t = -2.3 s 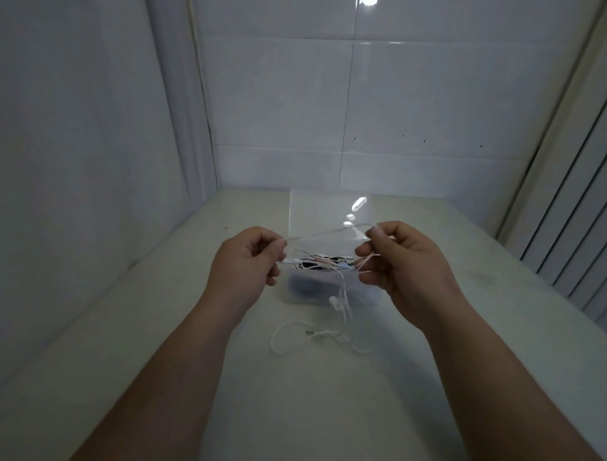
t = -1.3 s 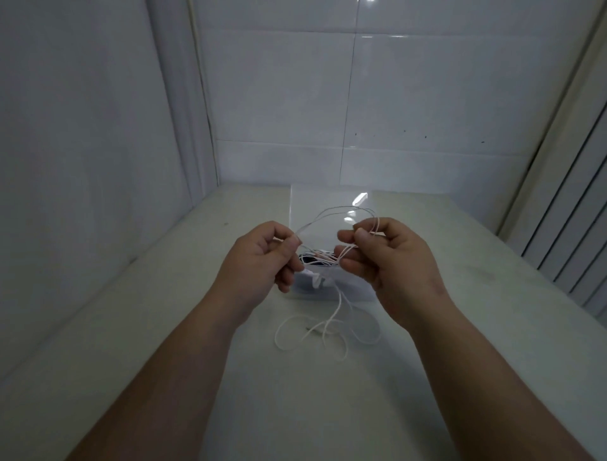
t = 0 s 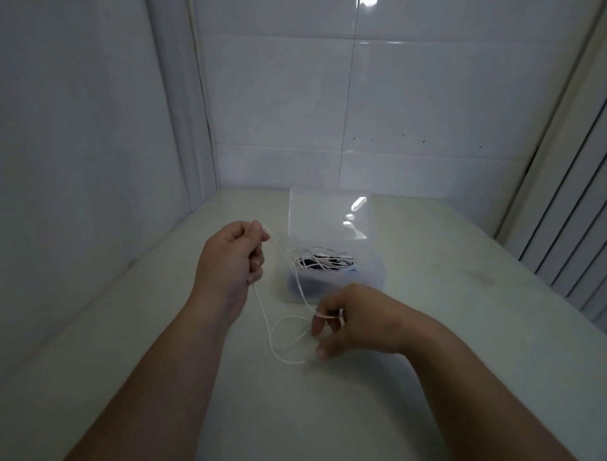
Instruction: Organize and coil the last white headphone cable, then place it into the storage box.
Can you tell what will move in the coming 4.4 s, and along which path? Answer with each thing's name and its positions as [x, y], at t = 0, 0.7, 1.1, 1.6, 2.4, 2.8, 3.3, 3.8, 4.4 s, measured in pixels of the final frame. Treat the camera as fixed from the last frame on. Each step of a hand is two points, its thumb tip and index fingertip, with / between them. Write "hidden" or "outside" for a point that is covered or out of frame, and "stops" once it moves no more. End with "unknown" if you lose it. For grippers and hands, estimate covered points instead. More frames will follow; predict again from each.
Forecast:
white headphone cable: [298, 288] [310, 288] [312, 263] [326, 276] [330, 272] [325, 268] [326, 281] [323, 274] [316, 262]
left hand: [257, 225]/[265, 240] [244, 214]/[252, 237] [248, 216]/[241, 244] [279, 262]/[273, 275] [324, 274]/[322, 279] [277, 256]/[279, 259] [301, 302]/[320, 278] [307, 270]/[305, 278] [246, 257]/[250, 260]
right hand: [313, 354]/[313, 331] [332, 294]/[335, 307] [358, 282]/[362, 293] [344, 275]/[346, 286] [339, 275]/[342, 289] [356, 273]/[354, 287] [351, 275]/[348, 287] [340, 280]/[348, 293] [375, 265]/[376, 278]

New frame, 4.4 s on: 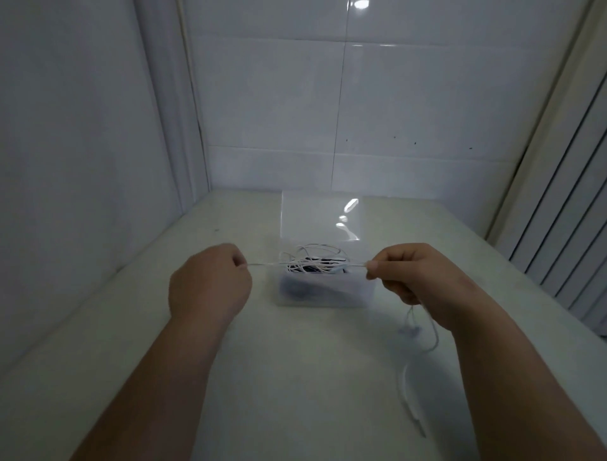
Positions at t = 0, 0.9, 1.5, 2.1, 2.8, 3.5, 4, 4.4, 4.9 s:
white headphone cable: [308, 265] [322, 282] [311, 263] [302, 254] [315, 267] [326, 283] [323, 272] [308, 271] [309, 271]
left hand: [237, 260]/[241, 264] [334, 317]/[331, 267] [285, 253]/[287, 263] [260, 231]/[259, 244] [286, 258]/[268, 279] [307, 288]/[311, 299] [298, 277]/[303, 283] [294, 280]/[302, 284] [286, 274]/[298, 279]
right hand: [367, 268]/[368, 281] [333, 278]/[338, 287] [341, 276]/[344, 284] [348, 270]/[359, 295] [381, 244]/[378, 268] [397, 249]/[393, 262] [402, 245]/[396, 258] [400, 245]/[392, 255] [394, 246]/[388, 258]

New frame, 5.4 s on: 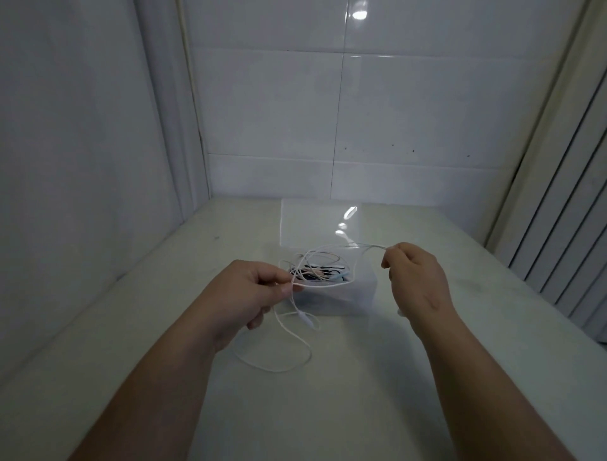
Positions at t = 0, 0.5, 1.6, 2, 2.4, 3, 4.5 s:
white headphone cable: [308, 283] [309, 285] [310, 284] [298, 274] [300, 267] [306, 269] [296, 286]
left hand: [286, 288]/[299, 285] [289, 286]/[296, 293] [291, 259]/[297, 269] [269, 240]/[276, 243] [260, 237]/[274, 240] [277, 260]/[276, 238] [244, 241]/[228, 255]
right hand: [391, 255]/[385, 268] [389, 255]/[382, 267] [311, 312]/[313, 285] [316, 296]/[327, 296] [336, 273]/[344, 283] [348, 270]/[360, 284] [344, 310]/[353, 319]

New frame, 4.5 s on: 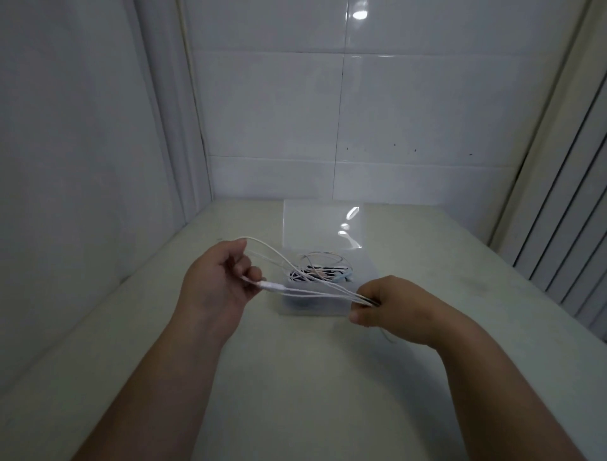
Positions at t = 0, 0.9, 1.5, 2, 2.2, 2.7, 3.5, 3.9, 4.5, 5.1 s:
white headphone cable: [299, 287] [282, 289] [287, 284] [277, 257] [280, 259] [297, 299] [334, 283] [324, 264] [314, 227] [314, 260]
left hand: [246, 243]/[231, 257] [222, 235]/[221, 255] [222, 239]/[220, 257] [192, 222]/[232, 204] [204, 219]/[226, 202] [255, 236]/[266, 265] [332, 279]/[323, 305] [322, 276]/[331, 259] [288, 242]/[290, 236] [294, 266]/[300, 266]
right hand: [347, 310]/[356, 319] [347, 290]/[353, 314] [346, 281]/[358, 306] [349, 287]/[350, 310] [345, 286]/[345, 308] [340, 270]/[333, 280] [340, 275]/[341, 282] [363, 260]/[371, 260] [355, 232]/[354, 245] [318, 271]/[337, 276]

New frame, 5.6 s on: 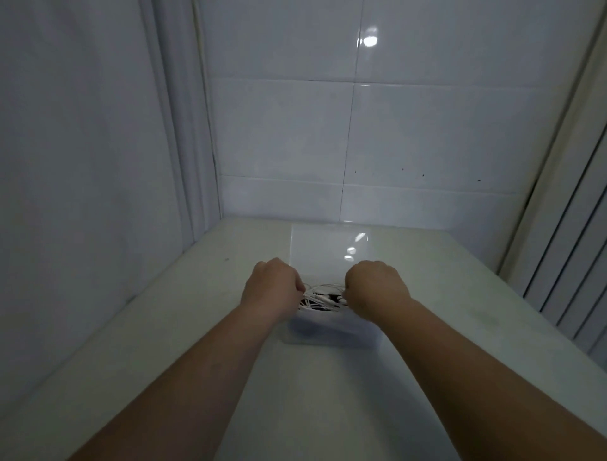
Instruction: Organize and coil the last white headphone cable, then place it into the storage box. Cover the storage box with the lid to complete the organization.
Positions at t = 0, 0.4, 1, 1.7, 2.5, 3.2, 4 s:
white headphone cable: [322, 296] [325, 296] [327, 298] [330, 320] [330, 320] hidden hidden
translucent storage box with hinged lid: [329, 317] [329, 317] [329, 317] [329, 317] [332, 368] stops
left hand: [300, 289]/[304, 287] [307, 284]/[309, 279] [306, 289]/[312, 285] [299, 251]/[296, 261] [278, 295]/[276, 270] [267, 321]/[286, 291] [297, 307]/[303, 280]
right hand: [352, 288]/[356, 293] [346, 280]/[341, 277] [351, 293]/[338, 294] [366, 272]/[363, 275] [374, 296]/[365, 273] [378, 319]/[363, 293] [354, 318]/[346, 288]

